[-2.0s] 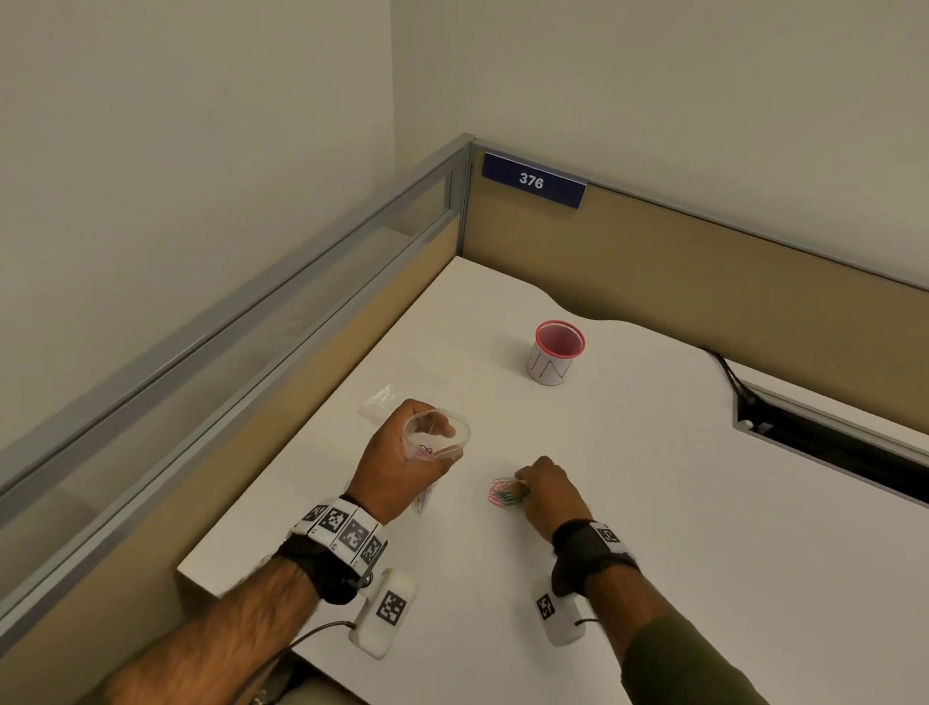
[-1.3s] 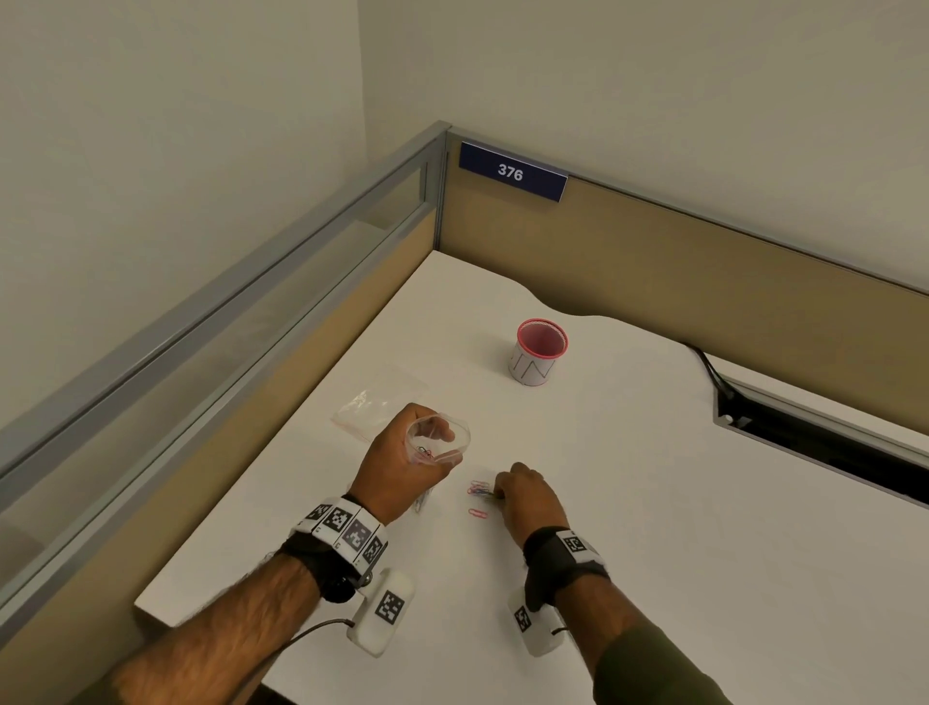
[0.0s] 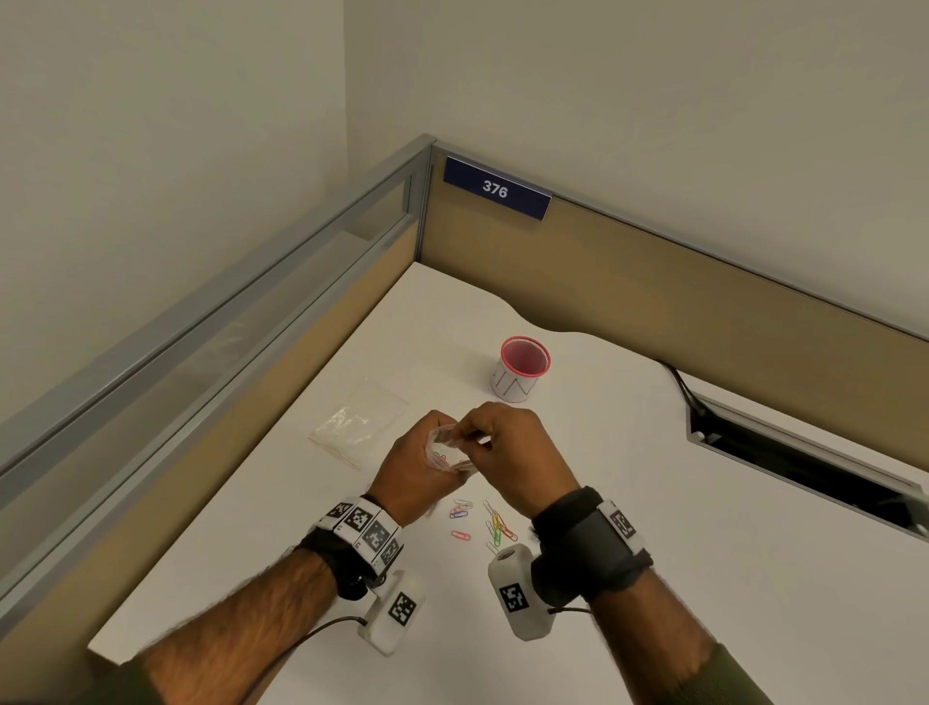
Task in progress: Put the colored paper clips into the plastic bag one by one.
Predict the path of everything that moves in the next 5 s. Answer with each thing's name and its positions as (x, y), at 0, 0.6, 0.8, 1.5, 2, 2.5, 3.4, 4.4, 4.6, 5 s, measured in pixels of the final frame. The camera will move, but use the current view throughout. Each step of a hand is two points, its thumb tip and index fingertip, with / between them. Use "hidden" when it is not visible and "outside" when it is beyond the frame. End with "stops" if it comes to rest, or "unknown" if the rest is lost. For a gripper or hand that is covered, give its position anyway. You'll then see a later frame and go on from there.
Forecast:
clear plastic zip bag with paper clips: (446, 456) (423, 453) (421, 450) (415, 450) (421, 458) (431, 461) (404, 451) (401, 449) (406, 450) (430, 457)
bunch of green, yellow and orange paper clips: (496, 525) (496, 525) (496, 524) (494, 522) (493, 520) (462, 440) hidden hidden hidden hidden
bunch of blue and pink paper clips: (460, 510) (460, 510) (460, 510) (460, 510) (460, 510) (460, 510) hidden (466, 519) (476, 487) (456, 432)
left hand: (473, 466)/(462, 440) (447, 459)/(432, 434) (443, 456)/(429, 430) (437, 454)/(421, 431) (444, 461)/(430, 438) (457, 467)/(443, 440) (429, 458)/(414, 431) (424, 455)/(409, 429) (427, 455)/(413, 430) (454, 463)/(440, 437)
right hand: (460, 437)/(449, 436) (525, 515)/(514, 504) (501, 527)/(490, 524) (481, 520)/(482, 527) (503, 519)/(497, 522) (474, 430)/(459, 434) (448, 536)/(445, 512) (476, 518)/(478, 522) (488, 494)/(488, 495) (460, 427)/(458, 430)

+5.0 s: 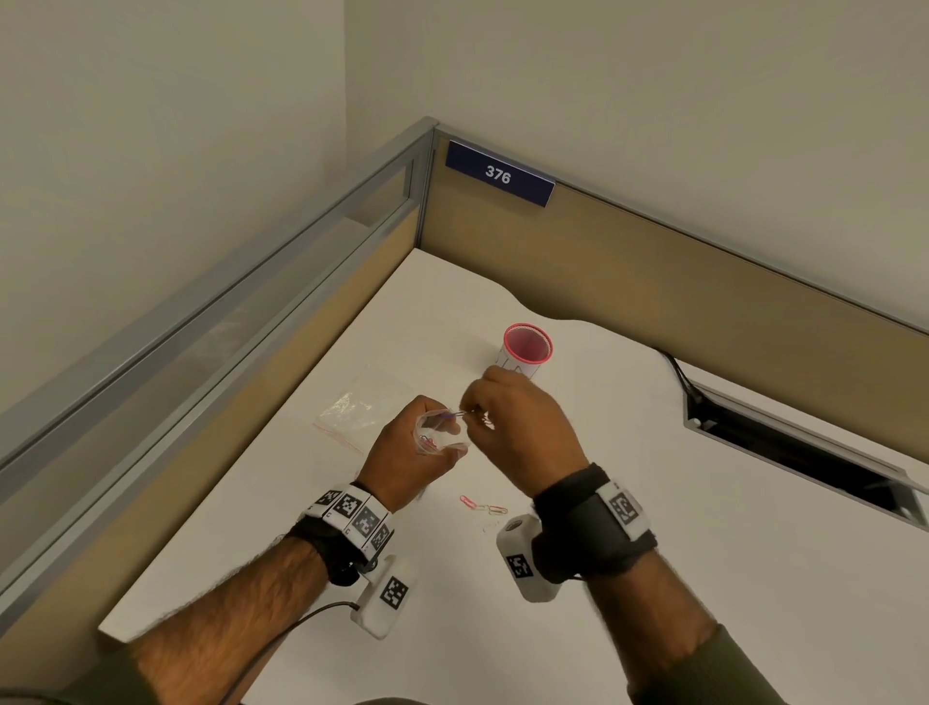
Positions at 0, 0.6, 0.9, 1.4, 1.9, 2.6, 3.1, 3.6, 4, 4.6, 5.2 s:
red paper clip: (469, 501) (469, 501) (469, 501) (469, 501) (483, 513) (496, 388) (471, 419) hidden hidden hidden hidden
reddish paper clip: (496, 510) (496, 510) (496, 510) (496, 510) (496, 510) (496, 510) (496, 510) (496, 510) (496, 510) (503, 514) (493, 412)
right hand: (471, 411)/(468, 414) (498, 468)/(496, 464) (476, 499)/(472, 503) (489, 528)/(490, 511) (486, 509)/(487, 513) (486, 404)/(488, 406) (464, 416)/(463, 412) (515, 500)/(499, 484) (511, 532)/(508, 537) (502, 521)/(503, 524) (485, 421)/(486, 421)

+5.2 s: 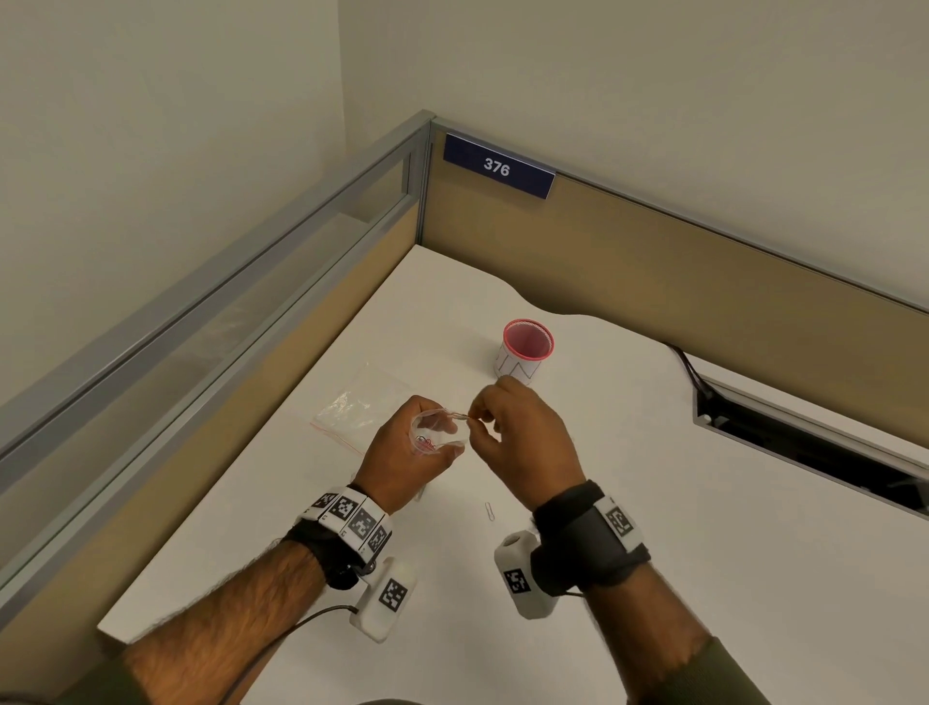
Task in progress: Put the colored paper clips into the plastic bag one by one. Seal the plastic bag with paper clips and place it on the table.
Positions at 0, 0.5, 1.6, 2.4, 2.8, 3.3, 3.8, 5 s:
clear plastic zip bag with paper clips: (434, 439) (423, 438) (421, 438) (432, 443) (440, 444) (455, 450) (454, 451) (449, 440)
white paper clip: (489, 512) (489, 512) (491, 477) hidden hidden hidden hidden hidden
left hand: (460, 443)/(446, 418) (445, 444)/(433, 420) (445, 445)/(432, 421) (458, 453)/(446, 422) (460, 461)/(450, 420) (446, 438)/(444, 423) (444, 433)/(446, 412) (406, 396)/(410, 406)
right hand: (475, 421)/(476, 422) (504, 471)/(509, 474) (494, 489)/(489, 480) (446, 423)/(448, 410) (469, 421)/(469, 422) (501, 424)/(504, 428) (506, 441)/(499, 418) (491, 423)/(485, 420)

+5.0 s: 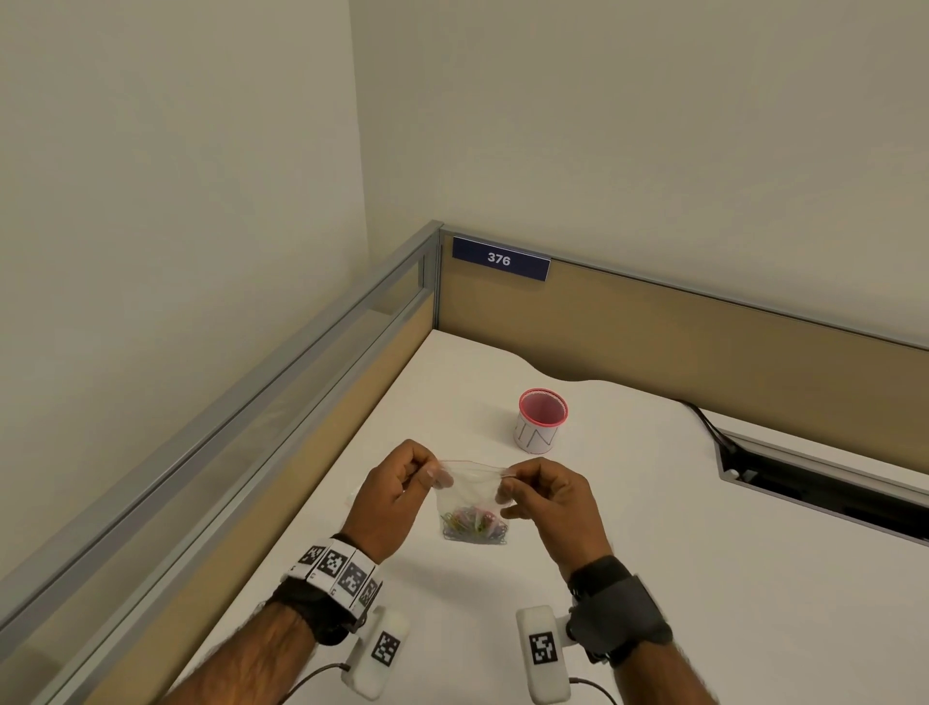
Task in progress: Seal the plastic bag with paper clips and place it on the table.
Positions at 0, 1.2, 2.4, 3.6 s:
clear plastic zip bag with paper clips: (473, 504) (494, 515) (494, 506) (488, 485)
left hand: (431, 465)/(436, 475) (491, 490)/(485, 486) (456, 480)/(456, 480) (444, 467)/(461, 506)
right hand: (511, 485)/(505, 483) (501, 491)/(503, 492) (527, 488)/(531, 490) (520, 467)/(523, 468)

